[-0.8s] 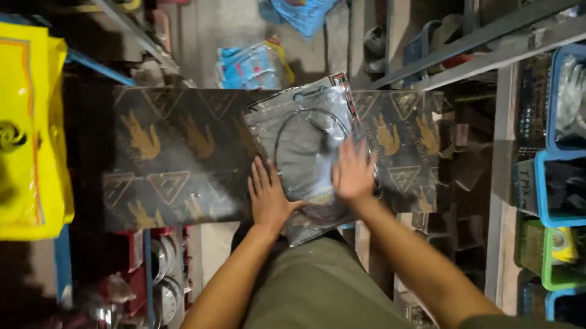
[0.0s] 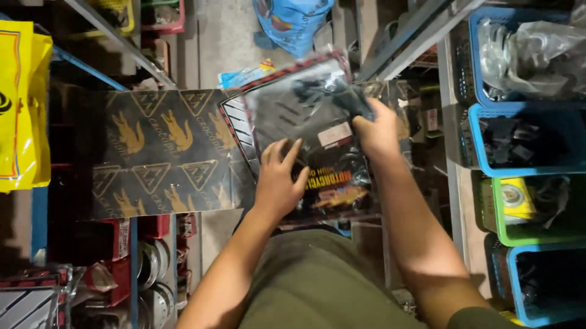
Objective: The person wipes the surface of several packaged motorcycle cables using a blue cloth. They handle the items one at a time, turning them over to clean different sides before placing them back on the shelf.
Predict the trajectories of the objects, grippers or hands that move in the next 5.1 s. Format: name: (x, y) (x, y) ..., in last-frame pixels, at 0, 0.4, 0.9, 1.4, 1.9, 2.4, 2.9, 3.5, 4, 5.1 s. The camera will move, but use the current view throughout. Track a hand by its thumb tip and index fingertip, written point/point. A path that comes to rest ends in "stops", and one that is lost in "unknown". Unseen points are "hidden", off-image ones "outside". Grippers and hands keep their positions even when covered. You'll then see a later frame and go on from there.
motorcycle cable in clear packet with red-black border: (307, 139) (299, 126) (299, 124) (309, 134) (323, 139) (337, 107) (286, 124) (286, 127) (299, 138) (281, 124)
dark blue cloth: (359, 105) (300, 134) (259, 91) (289, 165) (289, 163) (356, 121) (283, 124) (248, 112) (298, 166) (290, 139)
left hand: (305, 173)/(299, 143) (282, 179)/(269, 151) (278, 176)/(269, 153) (277, 144)/(256, 136) (281, 149)/(279, 151) (338, 144)/(340, 132) (283, 168)/(272, 152) (284, 169)/(270, 148) (277, 160)/(253, 154) (287, 171)/(273, 147)
right hand: (351, 123)/(353, 102) (295, 142)/(290, 134) (265, 98)/(260, 87) (281, 183)/(280, 165) (281, 174)/(286, 150) (337, 146)/(358, 108) (281, 136)/(279, 126) (250, 117)/(241, 105) (299, 190)/(301, 176) (283, 158)/(282, 139)

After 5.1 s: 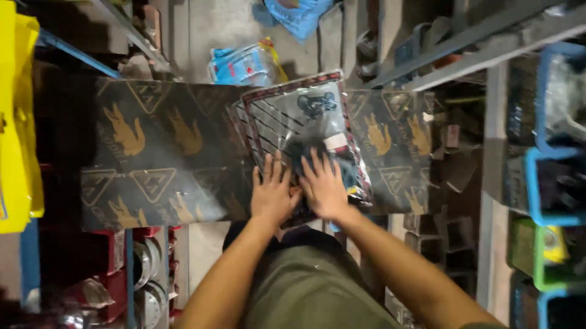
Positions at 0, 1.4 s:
dark blue cloth: (311, 160) (317, 122)
left hand: (303, 194)/(291, 165) (295, 203)/(272, 165)
right hand: (301, 179)/(302, 158) (297, 152)/(298, 130)

